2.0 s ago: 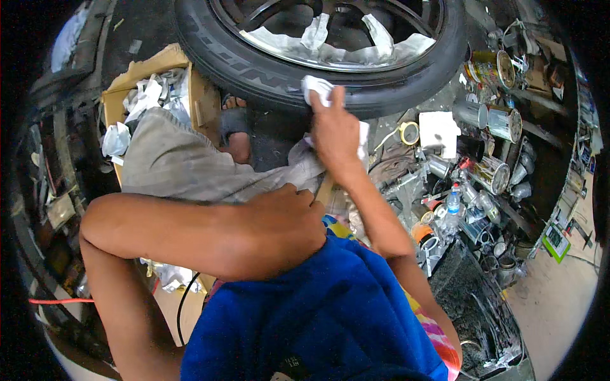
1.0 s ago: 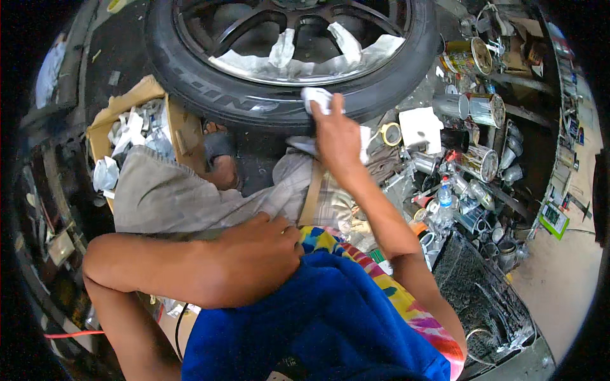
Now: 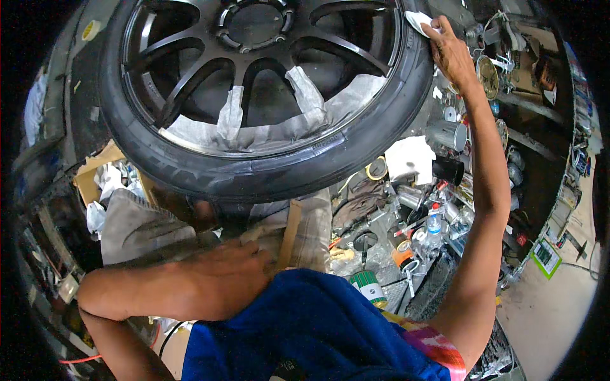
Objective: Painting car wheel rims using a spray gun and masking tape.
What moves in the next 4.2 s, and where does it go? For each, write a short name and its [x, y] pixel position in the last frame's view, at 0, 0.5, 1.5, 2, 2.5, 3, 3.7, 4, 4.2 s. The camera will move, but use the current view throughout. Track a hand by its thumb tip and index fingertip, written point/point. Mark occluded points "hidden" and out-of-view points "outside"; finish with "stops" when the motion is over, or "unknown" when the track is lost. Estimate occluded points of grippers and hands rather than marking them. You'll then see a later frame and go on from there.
white cloth rag: [419, 24] [401, 85] [366, 152] [344, 150] [174, 149] [172, 147] [119, 88] [142, 116] [180, 164]
left hand: [250, 284]/[260, 274] [244, 304]/[261, 286] [238, 309]/[251, 294] [242, 310]/[242, 301] [219, 307]/[218, 297] [201, 317]/[201, 302] [202, 320]/[195, 299] [181, 313]/[180, 299] [183, 287]/[180, 271]
right hand: [434, 44]/[422, 27] [413, 111]/[397, 89] [367, 169]/[366, 153] [343, 178]/[342, 156] [180, 178]/[174, 152] [170, 179]/[166, 154] [115, 115]/[117, 98] [142, 148]/[140, 127] [186, 196]/[181, 172]

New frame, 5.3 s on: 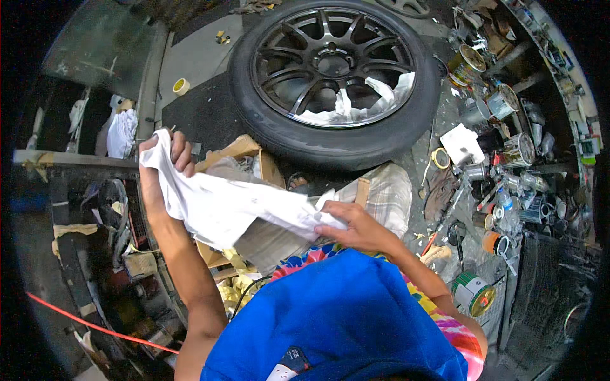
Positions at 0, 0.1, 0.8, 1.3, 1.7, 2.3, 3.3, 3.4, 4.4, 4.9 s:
white cloth rag: [234, 203] [237, 206] [363, 189] [411, 232] hidden hidden hidden hidden hidden hidden
short white masking tape strip: [342, 103] [342, 103] [342, 103] [342, 103] [342, 103] [342, 103] [342, 103] [341, 103] [298, 38] [303, 35]
left hand: [155, 132]/[168, 149] [160, 132]/[176, 146] [344, 230]/[354, 202] [150, 83]/[203, 42] [105, 11]/outside outside [340, 113]/[338, 120] [346, 114]/[339, 123] [299, 52]/[297, 50] [304, 26]/[293, 29]
right hand: [318, 230]/[317, 214] [315, 237]/[313, 219] [362, 175]/[367, 168] [407, 236]/[418, 229] [400, 247]/[403, 244] [396, 196]/[412, 200] [390, 188]/[417, 187] [390, 188]/[417, 187] [455, 113]/[456, 116] [394, 98]/[402, 98]

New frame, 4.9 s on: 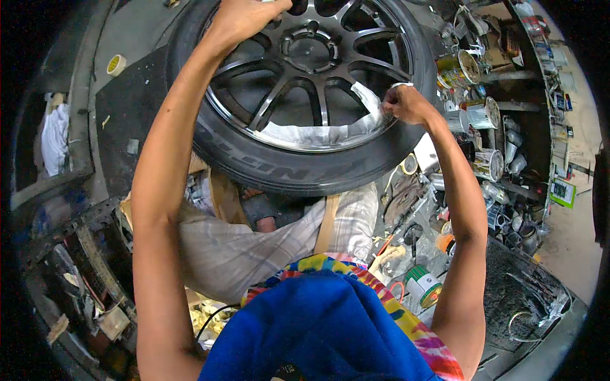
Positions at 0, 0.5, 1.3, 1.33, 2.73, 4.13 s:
short white masking tape strip: [287, 19] [302, 20] [280, 15] [278, 10] hidden hidden
left hand: [287, 1]/[270, 4] [307, 31]/[302, 25] [286, 15]/[280, 16] [281, 11]/[276, 13] [307, 100]/[309, 100] [345, 75]/[338, 66]
right hand: [380, 107]/[388, 106] [383, 109]/[387, 108] [360, 77]/[370, 47] [362, 85]/[372, 52] [376, 215]/[375, 219] [381, 220]/[383, 218]

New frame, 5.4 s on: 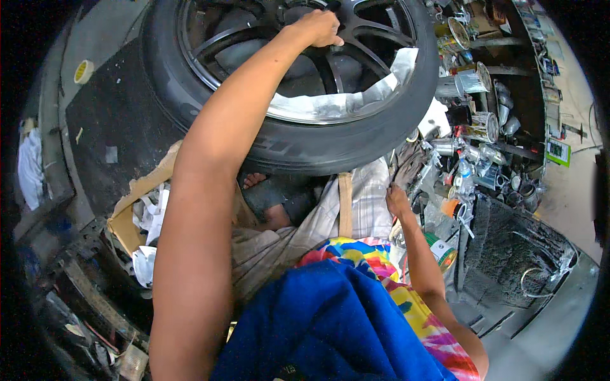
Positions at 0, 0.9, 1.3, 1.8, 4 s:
left hand: [341, 45]/[330, 35] [337, 35]/[326, 24] [352, 46]/[348, 33] [360, 52]/[357, 38] [289, 50]/[289, 48]

